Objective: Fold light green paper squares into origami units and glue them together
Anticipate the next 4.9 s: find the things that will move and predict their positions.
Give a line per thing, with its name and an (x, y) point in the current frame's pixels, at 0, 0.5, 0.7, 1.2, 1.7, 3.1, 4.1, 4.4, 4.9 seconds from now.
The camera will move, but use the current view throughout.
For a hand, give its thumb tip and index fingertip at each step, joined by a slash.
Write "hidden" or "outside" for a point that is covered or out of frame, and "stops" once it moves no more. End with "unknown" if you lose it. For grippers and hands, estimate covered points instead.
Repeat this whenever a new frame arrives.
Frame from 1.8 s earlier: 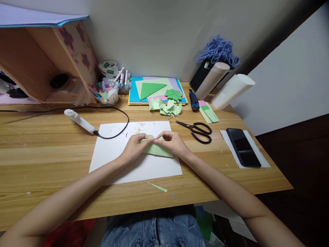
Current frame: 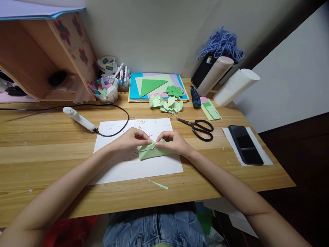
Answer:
light green folded origami piece: (155, 150) (156, 150) (156, 149) (156, 147) (156, 148) (156, 146) (156, 138) (155, 141) (158, 150)
left hand: (151, 143)/(151, 145) (153, 141)/(152, 143) (153, 141)/(152, 142) (152, 139)/(153, 139) (152, 142)/(151, 144) (153, 139)/(151, 142) (149, 133)/(146, 137) (152, 136)/(151, 137) (156, 140)/(155, 147)
right hand: (156, 145)/(157, 145) (157, 143)/(158, 144) (157, 143)/(158, 143) (158, 140)/(159, 141) (157, 142)/(158, 143) (158, 141)/(159, 142) (164, 132)/(162, 128) (164, 133)/(163, 134) (159, 138)/(159, 138)

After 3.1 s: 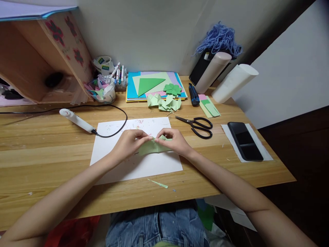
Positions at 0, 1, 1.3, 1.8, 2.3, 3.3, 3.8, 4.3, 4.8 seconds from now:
light green folded origami piece: (155, 145) (154, 137) (154, 141) (157, 150) (156, 151) (153, 149) (152, 150) (150, 152) (156, 147)
left hand: (151, 139)/(150, 142) (147, 133)/(144, 137) (150, 135)/(149, 136) (155, 139)/(153, 147) (151, 136)/(152, 142) (154, 140)/(154, 138) (152, 139)/(149, 144) (154, 141)/(148, 146) (152, 139)/(147, 143)
right hand: (156, 140)/(157, 141) (162, 131)/(161, 128) (162, 132)/(161, 133) (157, 137)/(157, 137) (162, 138)/(151, 136) (157, 141)/(162, 143) (157, 142)/(160, 143) (156, 140)/(162, 147) (161, 131)/(166, 142)

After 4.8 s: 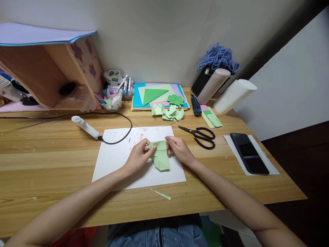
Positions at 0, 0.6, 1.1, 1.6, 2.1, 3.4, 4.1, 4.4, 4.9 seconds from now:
light green folded origami piece: (160, 155) (160, 145) (157, 141) (154, 147) (153, 148) (156, 160) (157, 160) (157, 158) (155, 154)
left hand: (156, 148)/(151, 151) (155, 146)/(150, 149) (155, 142)/(154, 141) (156, 145)/(155, 150) (154, 144)/(153, 152) (158, 155)/(154, 162) (158, 154)/(154, 162) (158, 152)/(156, 160) (157, 149)/(155, 157)
right hand: (165, 140)/(169, 151) (163, 143)/(166, 146) (162, 143)/(161, 142) (163, 145)/(155, 134) (162, 148)/(154, 135) (160, 151)/(162, 151) (159, 150)/(162, 150) (161, 149)/(162, 148) (159, 152)/(164, 154)

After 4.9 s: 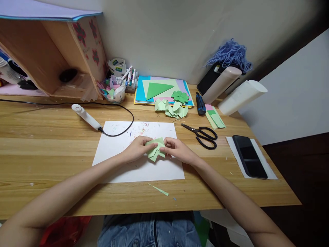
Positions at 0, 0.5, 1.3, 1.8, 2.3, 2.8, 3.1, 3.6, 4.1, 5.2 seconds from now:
light green folded origami piece: (156, 150) (156, 150) (156, 155) (156, 149) (155, 149) (118, 145) (105, 149) (102, 149) (100, 151) (77, 150)
white hot glue gun: (85, 116) (85, 116) (85, 116) (85, 116) (85, 116) (85, 116) (85, 116) (85, 116) (85, 116) (100, 131)
left hand: (158, 144)/(155, 152) (158, 147)/(153, 153) (160, 152)/(154, 158) (159, 145)/(155, 151) (149, 140)/(155, 137) (104, 139)/(114, 130) (90, 143)/(100, 135) (88, 145)/(97, 138) (91, 143)/(98, 141) (69, 142)/(71, 143)
right hand: (160, 147)/(165, 150) (160, 151)/(167, 153) (160, 145)/(167, 157) (160, 147)/(162, 155) (158, 138)/(166, 145) (118, 134)/(131, 137) (102, 138)/(117, 140) (100, 138)/(113, 140) (102, 133)/(113, 139) (99, 142)/(102, 144)

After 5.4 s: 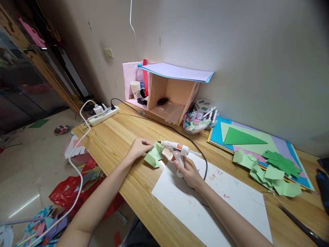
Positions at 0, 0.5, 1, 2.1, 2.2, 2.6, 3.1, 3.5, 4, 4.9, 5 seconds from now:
light green folded origami piece: (154, 155) (155, 155) (154, 155) (153, 150) (152, 148) (153, 145) (159, 148) (163, 151) (162, 156) (161, 160) (162, 160)
white hot glue gun: (178, 152) (178, 152) (178, 152) (179, 151) (182, 149) (172, 133) stops
left hand: (154, 147)/(153, 148) (155, 147)/(154, 148) (154, 146)/(153, 147) (153, 142)/(151, 143) (152, 140)/(150, 142) (152, 137)/(150, 138) (156, 139)/(154, 139) (160, 145)/(158, 142) (158, 142)/(160, 148) (163, 153)/(161, 146) (164, 154)/(162, 147)
right hand: (175, 161)/(172, 160) (174, 160)/(171, 160) (175, 160)/(171, 159) (176, 159)/(173, 156) (178, 156)/(175, 155) (170, 140)/(168, 140) (170, 151)/(169, 150) (170, 152)/(169, 156) (170, 154)/(168, 158) (167, 155)/(166, 158) (167, 155)/(167, 158)

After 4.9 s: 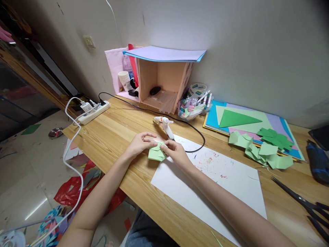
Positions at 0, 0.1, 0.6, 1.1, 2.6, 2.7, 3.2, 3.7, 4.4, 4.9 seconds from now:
light green folded origami piece: (157, 152) (157, 151) (159, 151) (160, 149) (159, 146) (159, 146) (159, 148) (161, 143) (158, 141) (159, 141)
left hand: (158, 144)/(156, 138) (158, 145)/(157, 138) (160, 154)/(160, 142) (160, 149)/(158, 140) (159, 143)/(159, 141) (158, 142)/(158, 140) (160, 142)/(158, 142) (159, 140)/(157, 140) (159, 144)/(159, 142) (159, 145)/(158, 142)

